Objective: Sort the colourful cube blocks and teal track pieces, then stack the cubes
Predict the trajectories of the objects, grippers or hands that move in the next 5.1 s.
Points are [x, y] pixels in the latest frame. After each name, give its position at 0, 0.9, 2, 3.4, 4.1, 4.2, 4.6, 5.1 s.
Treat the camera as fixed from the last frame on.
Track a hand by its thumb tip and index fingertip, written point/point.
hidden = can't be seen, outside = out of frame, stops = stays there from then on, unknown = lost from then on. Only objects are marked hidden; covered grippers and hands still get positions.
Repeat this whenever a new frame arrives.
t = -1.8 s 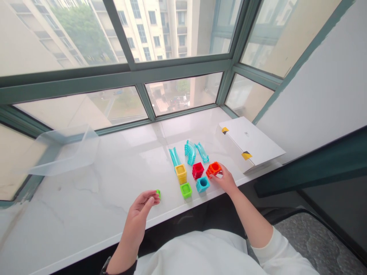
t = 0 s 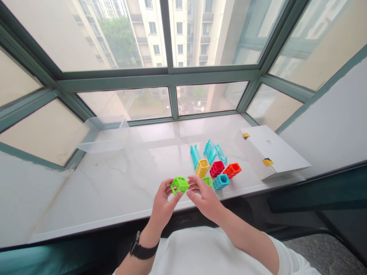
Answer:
green cube block: [179, 186] [187, 191] [204, 183] [208, 180] stops
left hand: [181, 192]/[174, 182] [186, 200]/[188, 190] [202, 183]/[198, 179] [204, 190]/[205, 179] [204, 189]/[206, 179] [205, 189]/[205, 179] [205, 189]/[206, 179] [198, 193]/[194, 178]
right hand: [188, 191]/[188, 180] [191, 198]/[188, 182] [204, 188]/[204, 173] [210, 185]/[211, 173] [208, 185]/[208, 173] [208, 185]/[208, 173] [208, 185]/[208, 173] [212, 184]/[213, 171]

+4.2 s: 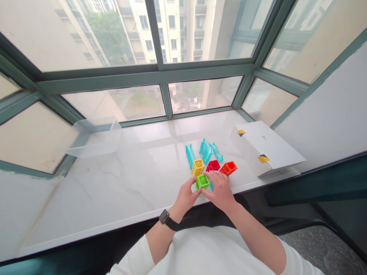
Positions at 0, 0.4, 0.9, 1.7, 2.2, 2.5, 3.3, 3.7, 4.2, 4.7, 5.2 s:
green cube block: [202, 181] [203, 181] [204, 181] [204, 181] [204, 181] [204, 181] [204, 181] [204, 182] [191, 188] [180, 187] [182, 188]
green cube block: [201, 185] [201, 185] [201, 185] [201, 185] [201, 185] [201, 185] [201, 185] [201, 187] [185, 191] [175, 186] [175, 185]
green cube block: hidden hidden hidden hidden hidden hidden hidden hidden [179, 195] [169, 185] [161, 175]
green cube block: hidden hidden hidden hidden hidden hidden hidden hidden [171, 202] [158, 188] hidden
left hand: [201, 190]/[201, 180] [201, 190]/[201, 179] [194, 194]/[190, 179] [171, 196]/[172, 189] [171, 194]/[173, 188] [172, 194]/[173, 188] [171, 194]/[174, 188] [172, 194]/[174, 188] [180, 202]/[173, 185] [161, 187]/[159, 180] [165, 177]/[158, 167]
right hand: [204, 187]/[203, 174] [204, 186]/[203, 174] [207, 186]/[207, 172] [179, 199]/[170, 197] [182, 197]/[173, 194] [182, 198]/[173, 195] [206, 188]/[198, 186] [205, 186]/[201, 177] [189, 194]/[183, 183] [178, 192]/[176, 181] [184, 193]/[181, 183]

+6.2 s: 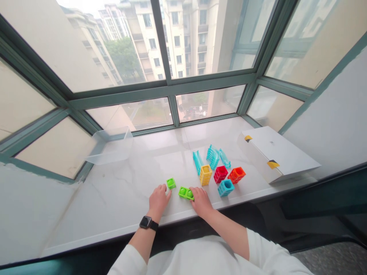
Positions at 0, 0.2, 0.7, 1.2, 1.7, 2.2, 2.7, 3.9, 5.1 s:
green cube block: [190, 194] [190, 194] [185, 196] [185, 188] stops
green cube block: [183, 192] [183, 192] [178, 198] [173, 204] stops
blue cube block: [228, 185] [228, 185] [228, 185] [228, 185] [229, 185] [202, 193] [185, 176] [181, 180] hidden
blue cube block: [225, 188] [225, 188] [225, 188] [225, 188] [225, 189] [195, 195] [171, 187] [170, 192] [170, 192]
blue cube block: [221, 191] [221, 191] [221, 191] [221, 191] [222, 192] [190, 197] hidden [149, 196] hidden
yellow cube block: [206, 170] [206, 170] [206, 170] [206, 170] [206, 170] [206, 170] [206, 170] [206, 170] [187, 176]
left hand: [170, 191]/[167, 190] [172, 191]/[171, 188] [179, 204]/[179, 193] [174, 208]/[174, 195] [207, 203]/[208, 194] [192, 199]/[194, 188] [172, 191]/[170, 184] [155, 190]/[154, 190] [168, 186]/[166, 178]
right hand: [192, 200]/[190, 189] [192, 200]/[189, 189] [186, 201]/[183, 193] [189, 193]/[185, 182] [227, 187]/[225, 179] [199, 195]/[199, 188] [184, 179]/[184, 170] [178, 186]/[174, 181] [185, 182]/[187, 173]

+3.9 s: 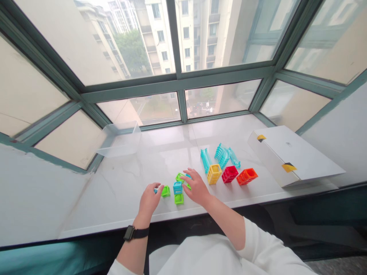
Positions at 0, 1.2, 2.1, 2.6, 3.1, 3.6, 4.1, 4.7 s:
green cube block: [166, 192] [166, 192] [166, 192] [166, 192] [166, 192] [166, 192] [169, 185] [169, 184]
yellow cube block: [216, 170] [195, 174] [206, 179] [205, 181] [196, 186] [187, 197] [188, 189] [186, 192]
yellow cube block: hidden [185, 177] [197, 178] [196, 181] [187, 187] [167, 200] [171, 196] [171, 196]
yellow cube block: hidden [172, 181] [185, 179] [183, 183] stops
left hand: [162, 186]/[160, 185] [175, 182]/[173, 175] [185, 181]/[185, 178] [173, 172]/[172, 173] [180, 184]/[181, 174] [169, 202]/[170, 193] [173, 200]/[171, 187] [178, 192]/[174, 181]
right hand: [185, 184]/[181, 178] [193, 180]/[195, 170] [203, 183]/[206, 175] [202, 186]/[205, 178] [193, 191]/[195, 182] [189, 202]/[185, 190] [191, 196]/[186, 183] [224, 174]/[221, 164]

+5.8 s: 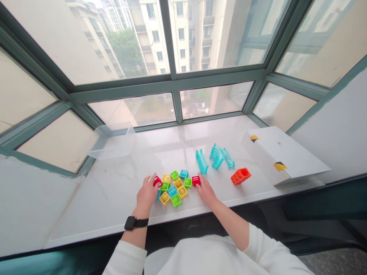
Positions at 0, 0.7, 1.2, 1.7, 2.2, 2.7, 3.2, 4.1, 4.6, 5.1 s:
red cube block: [157, 182] [172, 181] [170, 182] [165, 183] stops
orange cube block: [245, 173] [245, 173] [234, 179] [192, 177] [181, 165] [178, 170] stops
orange cube block: [240, 176] [240, 176] [228, 182] [175, 187] [174, 190] [174, 190] [175, 178] [167, 177] stops
orange cube block: [235, 180] [235, 180] [223, 185] [170, 192] [168, 194] [166, 196] [164, 199] [167, 193] [167, 192] [165, 196]
left hand: [156, 182]/[155, 175] [176, 179]/[176, 174] [170, 188]/[168, 181] [172, 192]/[172, 181] [171, 195]/[171, 192] [172, 196]/[171, 190] [168, 198]/[165, 189] [168, 197]/[162, 186] [168, 196]/[166, 186] [168, 199]/[165, 191]
right hand: [199, 184]/[196, 175] [203, 186]/[198, 177] [232, 181]/[229, 174] [191, 181]/[192, 174] [181, 168]/[183, 163] [175, 193]/[175, 183] [180, 180]/[178, 172] [182, 187]/[180, 181] [183, 199]/[178, 194] [182, 195]/[176, 194]

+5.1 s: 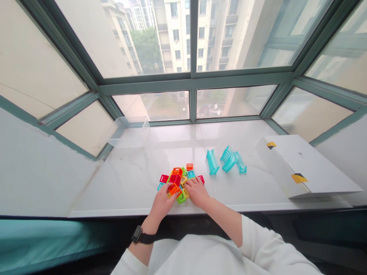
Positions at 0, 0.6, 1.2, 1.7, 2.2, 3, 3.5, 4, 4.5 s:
green cube block: hidden hidden hidden [193, 182] [195, 183] [199, 186] [195, 183] [195, 183] [192, 180]
yellow cube block: [187, 193] [187, 194] [188, 192] [189, 193] [190, 194] [197, 198] [191, 191] stops
red cube block: [175, 180] [175, 180] [180, 179] [179, 175] [179, 175] [179, 175] [179, 175] [178, 156] [175, 176]
orange cube block: [177, 172] [177, 172] [183, 171] [183, 168] [183, 168] [183, 168] [183, 168] [177, 160] [170, 182]
orange cube block: [173, 189] [180, 189] [180, 195] [188, 186] [186, 183] [194, 192] [184, 187] stops
left hand: [176, 192]/[173, 185] [179, 194]/[180, 184] [180, 198]/[182, 189] [184, 192]/[185, 182] [182, 189]/[185, 179] [185, 194]/[196, 187] [172, 180]/[165, 173] [180, 162]/[177, 156] [172, 189]/[171, 177]
right hand: [189, 191]/[183, 189] [192, 196]/[184, 188] [189, 177]/[182, 172] [192, 195]/[188, 187] [192, 198]/[190, 190] [200, 201]/[195, 192] [203, 189]/[199, 175] [192, 184]/[194, 173] [192, 183]/[193, 173]

